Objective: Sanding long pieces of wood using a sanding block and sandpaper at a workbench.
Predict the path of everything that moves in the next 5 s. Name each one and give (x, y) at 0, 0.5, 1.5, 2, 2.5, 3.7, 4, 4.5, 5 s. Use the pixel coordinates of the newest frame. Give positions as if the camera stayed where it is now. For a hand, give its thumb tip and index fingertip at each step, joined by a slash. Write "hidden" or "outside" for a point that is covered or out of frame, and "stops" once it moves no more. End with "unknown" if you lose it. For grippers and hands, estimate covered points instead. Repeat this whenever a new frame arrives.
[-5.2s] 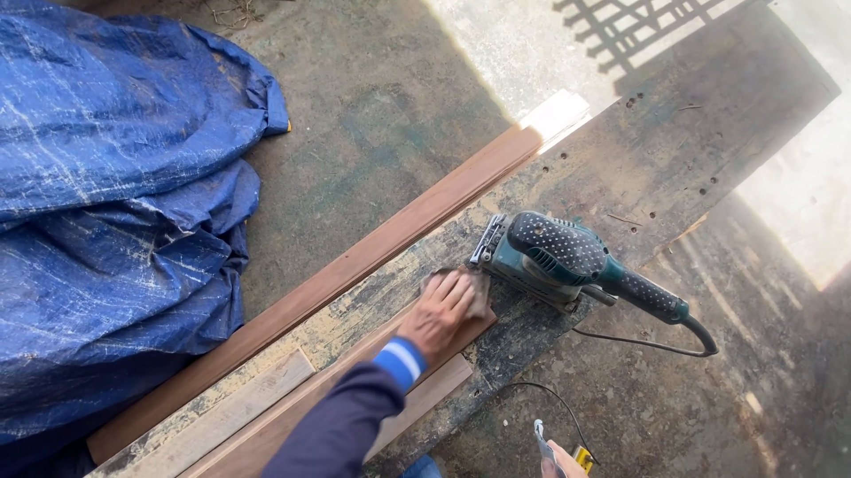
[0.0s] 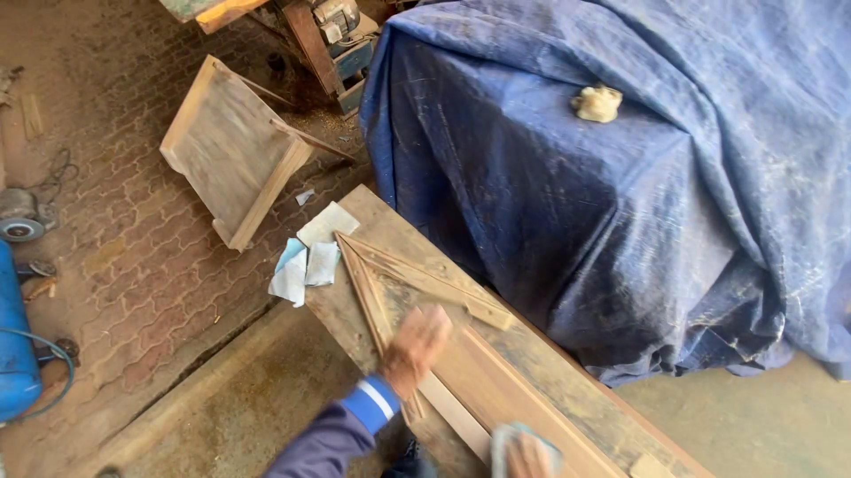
sanding block with yellow string: (428, 323) (355, 239) (351, 233) stops
folded blue-white sandpaper: (516, 442) outside (437, 376) (458, 399) (450, 451) (390, 397) (421, 434) outside outside
long wide wooden plank: (552, 436) (552, 436) (593, 395) (661, 440) outside (522, 407) (526, 404) outside outside
left hand: (439, 335)/(448, 317) (366, 261)/(370, 243) (441, 319)/(434, 315) (436, 323)/(422, 317) (395, 343)/(387, 336) (415, 357)/(414, 326) (417, 357)/(413, 332) (443, 400)/(438, 382) (466, 418)/(456, 401)
right hand: (503, 470)/(504, 453) outside (439, 397)/(439, 370) (461, 425)/(464, 398) (447, 472)/(456, 448) (402, 413)/(397, 386) (428, 442)/(426, 422) outside outside

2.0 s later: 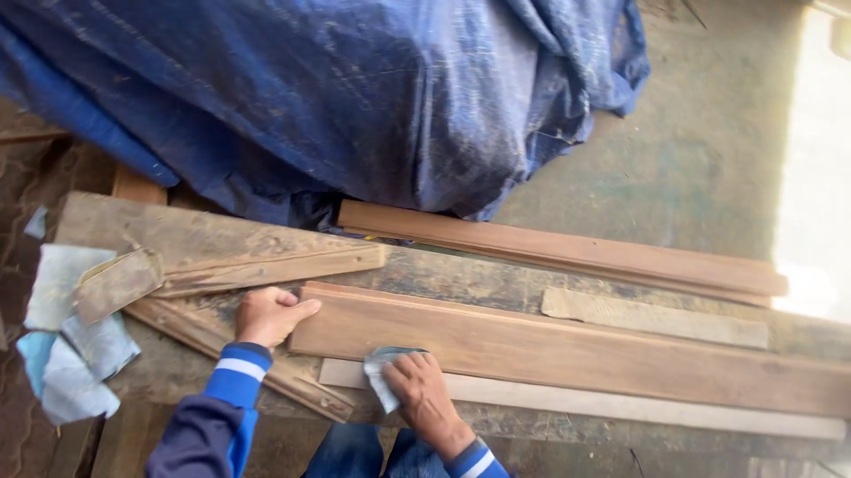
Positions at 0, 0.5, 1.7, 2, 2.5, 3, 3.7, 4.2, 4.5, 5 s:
folded blue-white sandpaper: (384, 372) (406, 426) (317, 423) (371, 427) (499, 417) (535, 419) (488, 431) (575, 423) (478, 427) (499, 431)
long wide wooden plank: (598, 360) (608, 391) (457, 412) (458, 402) (573, 420) (650, 446) (642, 451) (684, 467) (725, 465) (728, 451)
left hand: (315, 306)/(296, 308) (286, 355)/(273, 353) (316, 361)/(293, 328) (317, 361)/(297, 335) (371, 377)/(355, 364) (402, 374)/(384, 369) stops
right hand: (402, 391)/(390, 368) (415, 443)/(410, 421) (339, 426)/(316, 408) (382, 429)/(368, 415) (505, 428)/(494, 407) (535, 428)/(522, 417) (499, 427)/(481, 417) (581, 426)/(564, 412) (489, 420)/(475, 413) (508, 425)/(491, 418)

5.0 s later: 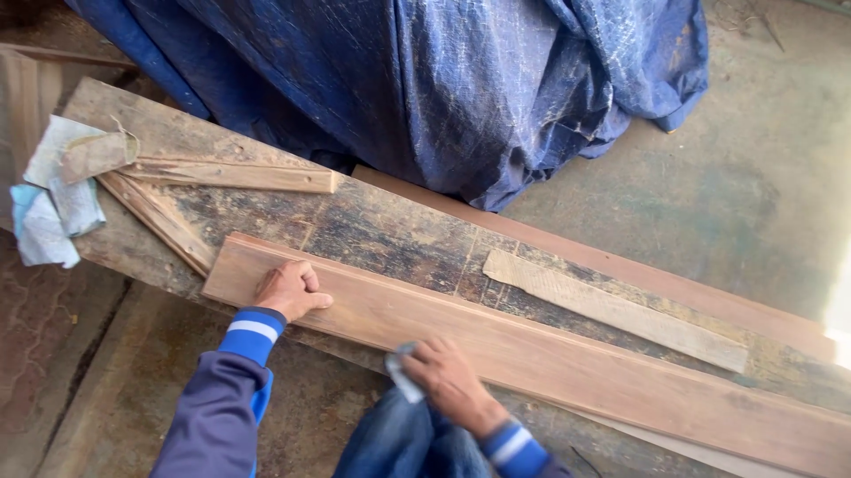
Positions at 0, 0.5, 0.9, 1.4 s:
folded blue-white sandpaper: (403, 370) (400, 373) (482, 393) (474, 391)
long wide wooden plank: (539, 362) (522, 353) (537, 357) (533, 358)
left hand: (328, 301)/(311, 290) (327, 298)/(312, 289) (356, 296)/(353, 293) (473, 353)/(456, 341)
right hand: (414, 368)/(398, 356) (409, 373)/(402, 365) (497, 398)/(479, 384) (488, 391)/(478, 382)

